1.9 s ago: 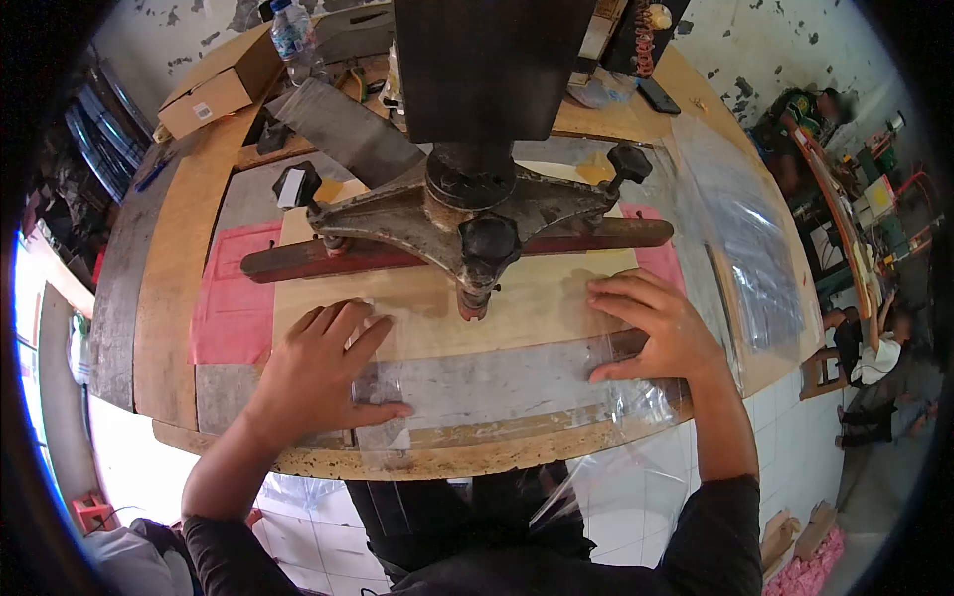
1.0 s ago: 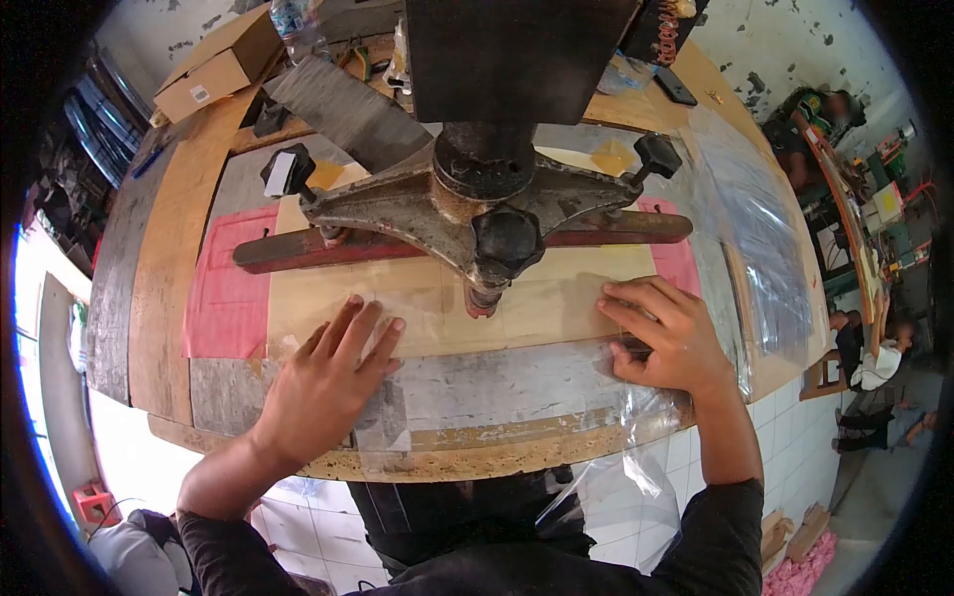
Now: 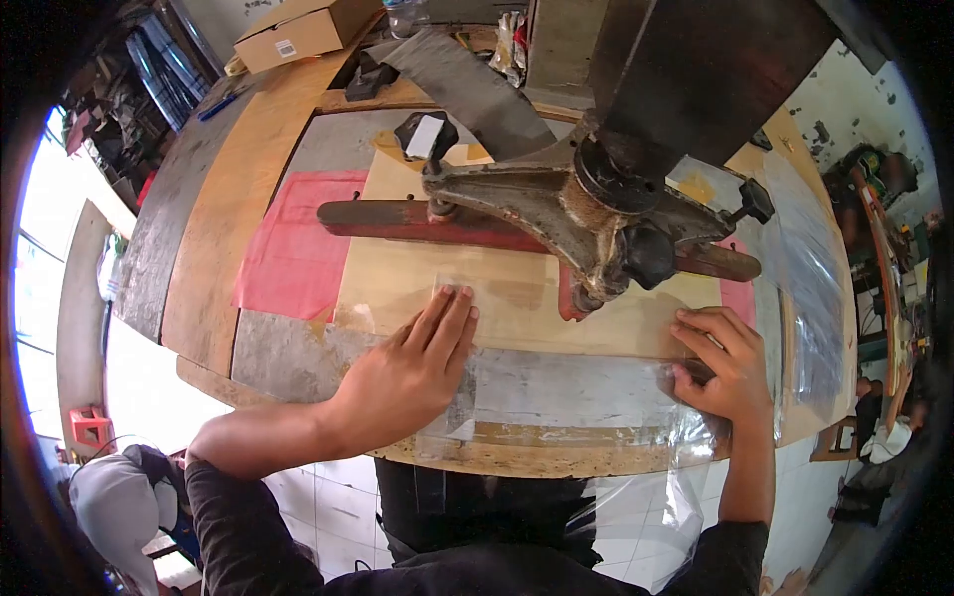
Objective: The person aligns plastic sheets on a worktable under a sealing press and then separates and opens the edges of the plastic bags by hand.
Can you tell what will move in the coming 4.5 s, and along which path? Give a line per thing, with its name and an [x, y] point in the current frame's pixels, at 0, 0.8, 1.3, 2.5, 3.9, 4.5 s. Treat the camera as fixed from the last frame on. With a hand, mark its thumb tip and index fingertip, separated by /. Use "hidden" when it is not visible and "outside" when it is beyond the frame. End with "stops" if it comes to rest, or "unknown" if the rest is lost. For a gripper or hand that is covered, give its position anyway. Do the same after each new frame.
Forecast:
left hand: [440, 362]/[461, 311] [445, 354]/[458, 308] [451, 359]/[462, 312] [449, 341]/[465, 304] [440, 321]/[456, 283] [439, 319]/[458, 281]
right hand: [685, 370]/[681, 331] [683, 368]/[681, 332] [683, 368]/[684, 332] [684, 356]/[689, 320] [680, 332]/[681, 297] [677, 332]/[680, 296]

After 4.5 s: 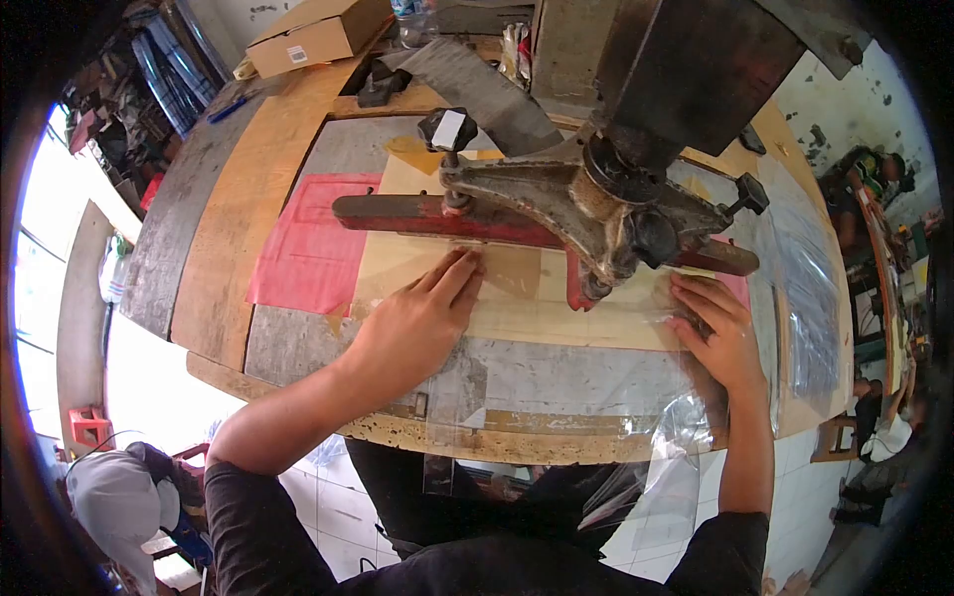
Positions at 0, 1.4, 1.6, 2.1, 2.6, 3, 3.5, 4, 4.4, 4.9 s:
clear plastic bag: [563, 384] [576, 382] [577, 385] [575, 385] [573, 384] [575, 408] [576, 439] [574, 450] stops
left hand: [452, 311]/[470, 275] [457, 305]/[474, 267] [457, 303]/[474, 267] [461, 305]/[471, 276] [463, 309]/[469, 280] [446, 361]/[449, 316] [422, 391]/[412, 364] [393, 378]/[371, 404] stops
right hand: [676, 324]/[678, 291] [676, 324]/[680, 289] [675, 322]/[680, 288] [675, 325]/[680, 291] [678, 327]/[681, 296] [692, 347]/[693, 317] [751, 391]/[753, 378] [756, 392]/[753, 385] stops

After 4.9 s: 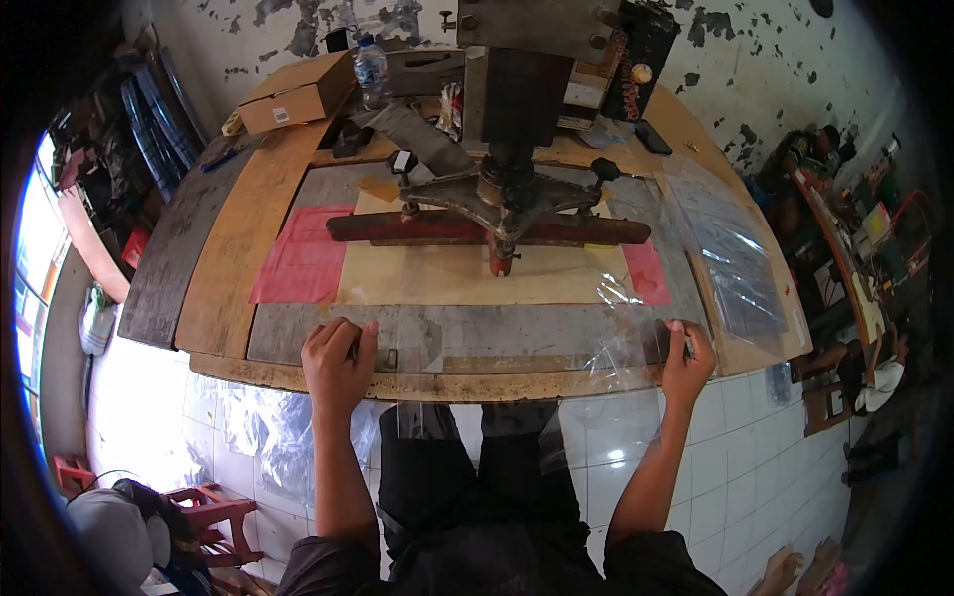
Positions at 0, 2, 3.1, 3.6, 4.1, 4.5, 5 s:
right hand: [676, 324]/[673, 324] [678, 324]/[674, 327] [679, 324]/[673, 326] [681, 324]/[675, 325] [678, 324]/[673, 327] [673, 325]/[669, 327] [658, 312]/[657, 303]

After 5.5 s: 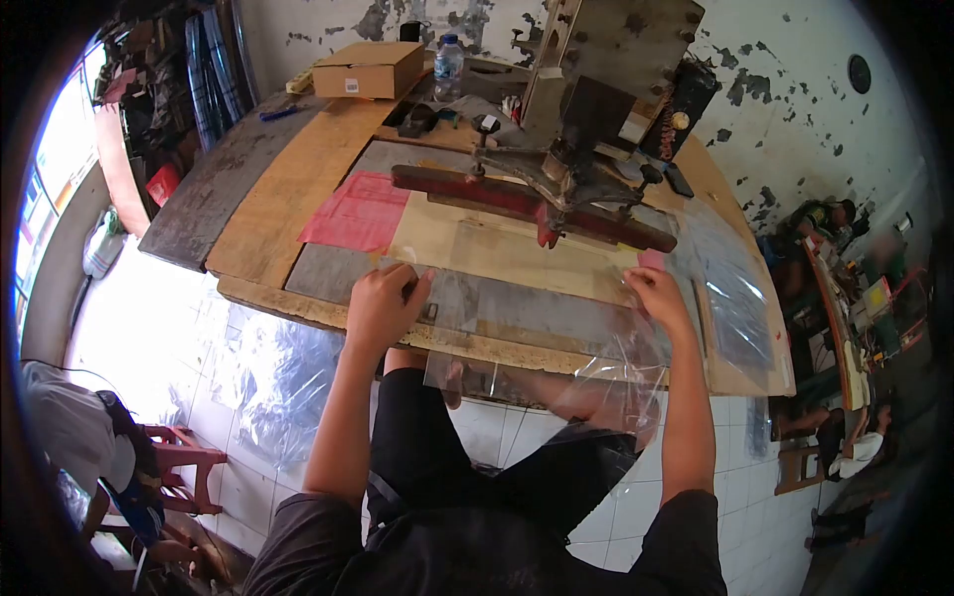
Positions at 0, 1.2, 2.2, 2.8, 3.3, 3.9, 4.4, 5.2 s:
clear plastic bag: [534, 340] [521, 335] [531, 342] [540, 350] [541, 349] [512, 373] [462, 357] [505, 363]
left hand: [428, 275]/[408, 290] [445, 256]/[455, 249] [446, 278]/[450, 261] [439, 277]/[438, 260] [577, 411]/[582, 380] [575, 399]/[587, 385] [511, 365]/[500, 358] [511, 360]/[508, 357]
right hand: [627, 274]/[627, 279] [637, 317]/[630, 316] [644, 318]/[639, 332] [642, 319]/[637, 333] [643, 317]/[638, 332] [630, 386]/[607, 362] [565, 416]/[561, 394] [597, 440]/[615, 418]

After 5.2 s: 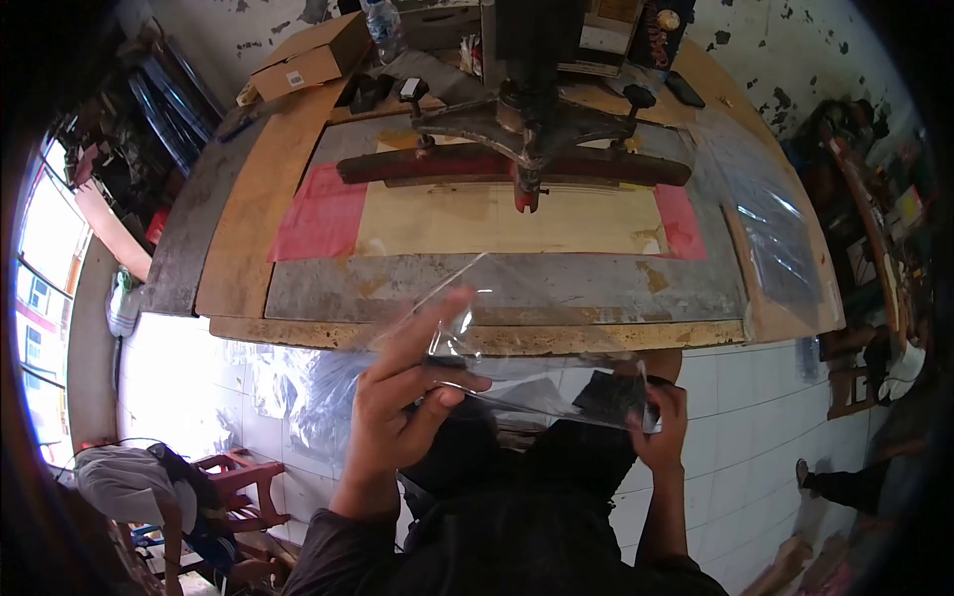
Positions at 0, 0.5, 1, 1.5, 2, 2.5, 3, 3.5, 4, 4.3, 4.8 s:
clear plastic bag: [499, 358] [480, 372] [479, 384] [480, 391] [481, 416] [477, 410] [500, 419] [512, 412] [517, 411] [522, 410] [525, 410]
left hand: [471, 394]/[477, 378] [485, 415]/[480, 400] [478, 358]/[468, 352] [524, 409]/[519, 395] [517, 433]/[508, 413] [540, 421]/[523, 402] [537, 402]/[522, 393] [534, 390]/[533, 377] [529, 385]/[527, 372] [530, 383]/[519, 364] [535, 383]/[524, 372]
right hand: [629, 414]/[648, 387] [613, 407]/[580, 383] [599, 449]/[588, 419] [600, 426]/[628, 350] [542, 424]/[527, 388] [523, 447]/[529, 391] [533, 432]/[539, 388] [533, 410]/[546, 362] [537, 393]/[545, 364] [547, 377]/[556, 357] [546, 386]/[556, 360]

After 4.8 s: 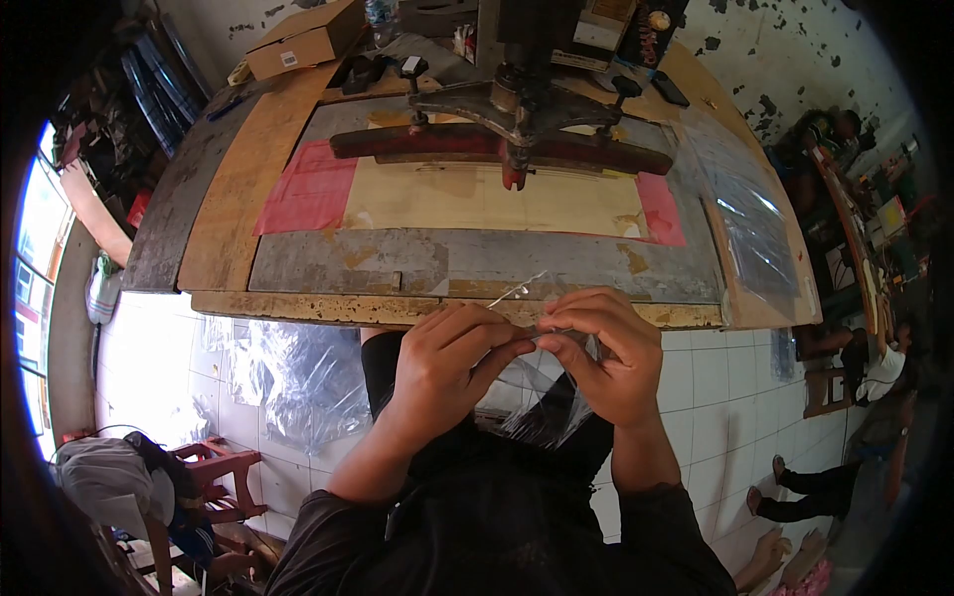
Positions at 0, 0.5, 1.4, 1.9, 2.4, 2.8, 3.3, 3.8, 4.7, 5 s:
clear plastic bag: [514, 372] [505, 370] [499, 372] [545, 364] [575, 358] [612, 339] [539, 309] [535, 310] [518, 303] [515, 309]
left hand: [523, 347]/[513, 335] [377, 591]/[471, 481] outside/[448, 576] [509, 364]/[513, 332] [515, 374]/[492, 359] [481, 370]/[464, 361] [433, 240]/[431, 233] [424, 248]/[421, 219] [396, 224]/[378, 195] [404, 229]/[387, 196]
right hand: [535, 347]/[544, 321] [566, 311]/[570, 304] [577, 302]/[581, 298] [607, 324]/[621, 316] [642, 322]/[656, 310] [749, 294]/[752, 288] [653, 234]/[646, 236] [644, 240]/[639, 243] [640, 254]/[634, 246] [611, 267]/[616, 263]

